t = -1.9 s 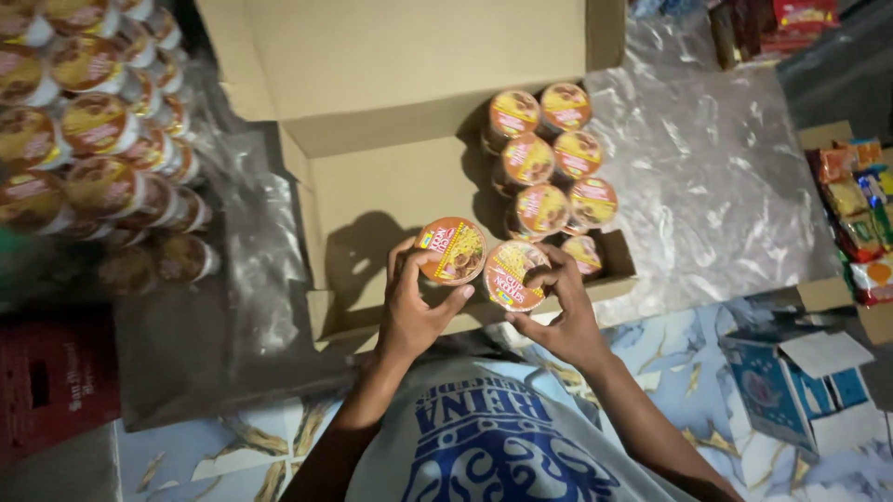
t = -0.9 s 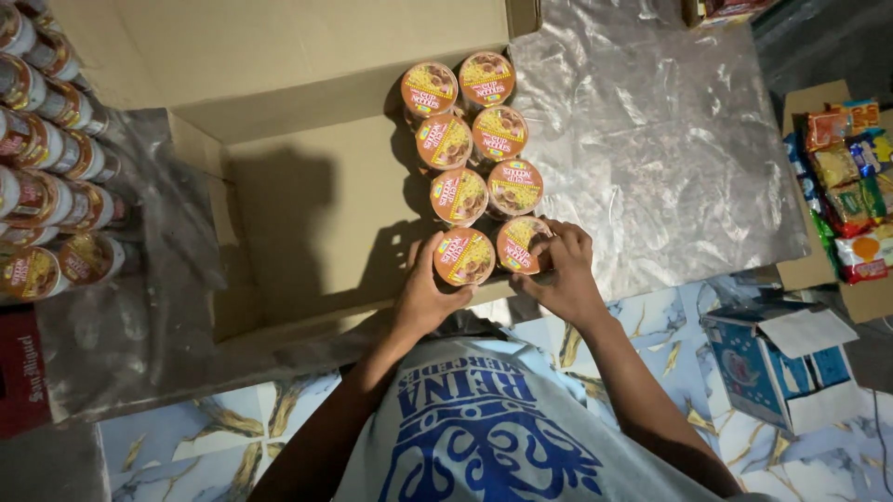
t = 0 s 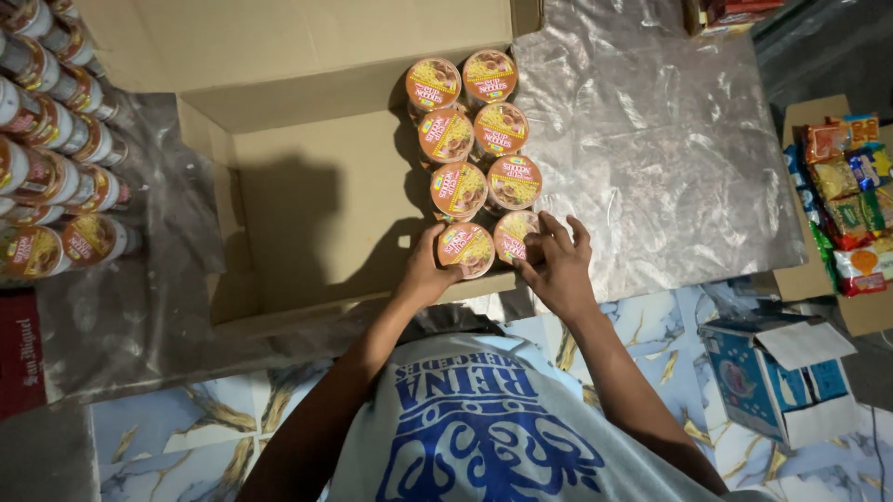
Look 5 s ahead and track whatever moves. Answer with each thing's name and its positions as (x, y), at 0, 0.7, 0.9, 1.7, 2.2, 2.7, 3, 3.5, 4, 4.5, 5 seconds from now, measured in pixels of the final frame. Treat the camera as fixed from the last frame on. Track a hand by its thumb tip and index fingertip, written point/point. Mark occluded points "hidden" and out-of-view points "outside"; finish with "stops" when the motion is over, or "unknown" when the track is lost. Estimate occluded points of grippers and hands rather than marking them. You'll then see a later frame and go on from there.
orange-lidded noodle cup: (32, 252) (32, 252) (32, 252) (32, 252) (32, 252) (32, 252) (32, 252) (32, 252) (32, 252) (32, 252) (14, 293)
orange-lidded noodle cup: (91, 238) (91, 238) (91, 238) (91, 238) (91, 238) (91, 238) (91, 238) (91, 238) (91, 238) (91, 238) (140, 268)
left hand: (464, 268)/(442, 226) (462, 257)/(444, 228) (463, 257)/(446, 227) (473, 256)/(458, 228) (470, 254)/(457, 227) (461, 257)/(439, 225) (418, 267)/(393, 234) (308, 286)/(278, 262) (203, 321)/(164, 311) (182, 290)/(136, 288) (187, 288)/(141, 288)
right hand: (517, 265)/(529, 241) (520, 263)/(523, 238) (519, 264)/(525, 240) (535, 264)/(542, 240) (533, 261)/(537, 243) (525, 254)/(529, 233) (503, 255)/(507, 221) (388, 256)/(385, 232) (271, 297)/(253, 271) (255, 309)/(235, 276) (237, 302)/(210, 265)

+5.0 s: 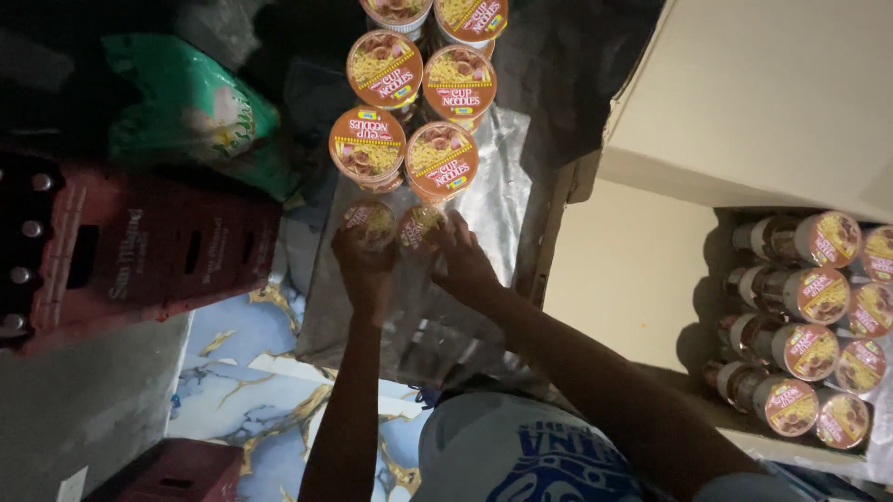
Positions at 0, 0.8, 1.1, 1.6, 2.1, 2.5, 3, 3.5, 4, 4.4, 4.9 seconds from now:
orange-lidded noodle cup: (368, 226) (474, 246) (614, 272) (702, 271) (664, 236) (666, 215) (659, 202) (656, 202) (652, 203) (666, 193) (666, 193)
orange-lidded noodle cup: (424, 230) (521, 264) (633, 298) (709, 306) (683, 263) (686, 240) (689, 220) (691, 214) (695, 215) (712, 205) (712, 205)
left hand: (393, 243)/(358, 224) (460, 268)/(438, 241) (545, 290)/(538, 257) (622, 287)/(621, 255) (607, 258)/(609, 230) (613, 242)/(616, 212) (613, 232)/(613, 201) (613, 231)/(615, 198) (611, 234)/(614, 197) (600, 272)/(596, 233) (592, 321)/(591, 282)
right hand: (433, 279)/(431, 235) (501, 301)/(509, 257) (579, 323)/(599, 285) (631, 322)/(663, 298) (617, 274)/(648, 262) (623, 253)/(652, 244) (635, 243)/(651, 228) (640, 237)/(655, 221) (638, 247)/(658, 222) (631, 292)/(638, 277) (601, 317)/(599, 302)

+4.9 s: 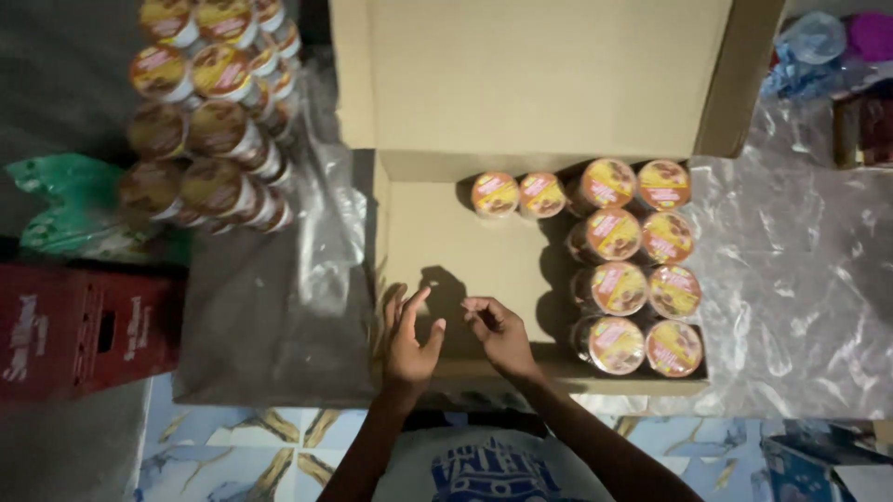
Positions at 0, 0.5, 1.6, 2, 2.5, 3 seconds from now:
orange-lidded noodle cup: (149, 188) (149, 188) (149, 188) (135, 190) (139, 199) (206, 244)
orange-lidded noodle cup: (212, 185) (212, 185) (212, 185) (195, 185) (196, 193) (285, 247)
left hand: (441, 321)/(427, 286) (353, 307)/(335, 277) (224, 233)/(166, 201) (217, 220)/(174, 195) (220, 229)/(190, 213) (282, 273)/(251, 253)
right hand: (473, 317)/(467, 304) (416, 294)/(417, 280) (265, 241)/(268, 198) (256, 226)/(255, 185) (260, 233)/(260, 195) (331, 281)/(342, 245)

